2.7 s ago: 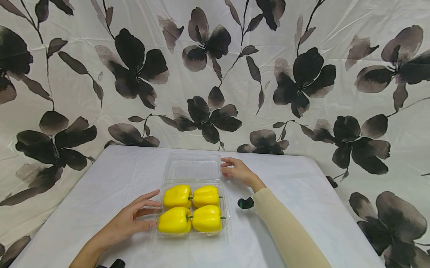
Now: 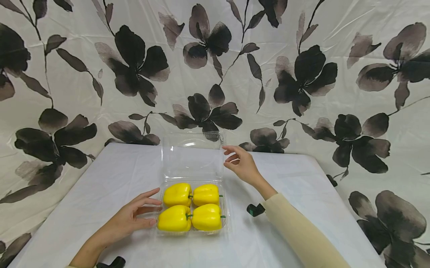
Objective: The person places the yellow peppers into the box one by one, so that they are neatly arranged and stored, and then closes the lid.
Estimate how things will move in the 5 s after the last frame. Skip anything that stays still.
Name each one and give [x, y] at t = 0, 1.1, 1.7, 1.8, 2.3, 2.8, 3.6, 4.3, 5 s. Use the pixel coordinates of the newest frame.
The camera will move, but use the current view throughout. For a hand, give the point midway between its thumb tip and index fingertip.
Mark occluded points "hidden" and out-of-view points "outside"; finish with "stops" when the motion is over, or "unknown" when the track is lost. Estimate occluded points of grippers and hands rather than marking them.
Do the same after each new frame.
clear plastic clamshell box: [193, 185] [193, 185] [193, 187] [193, 187] [192, 190] [192, 194] [192, 202] stops
right hand: [217, 155] [222, 156] [222, 161] [222, 162] [222, 170] [222, 177] [223, 190] [224, 202] [225, 203]

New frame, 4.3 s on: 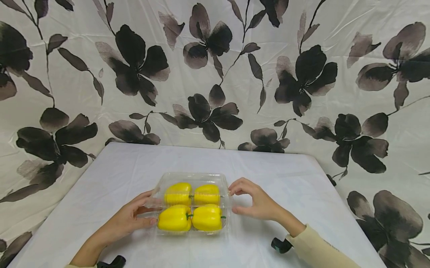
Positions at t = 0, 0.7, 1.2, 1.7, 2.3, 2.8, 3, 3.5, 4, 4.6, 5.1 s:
left hand: [155, 209] [155, 209] [155, 209] [152, 209] [150, 203] [151, 200] [152, 201] [152, 205] [152, 207] stops
right hand: [225, 201] [226, 203] [224, 207] [219, 211] stops

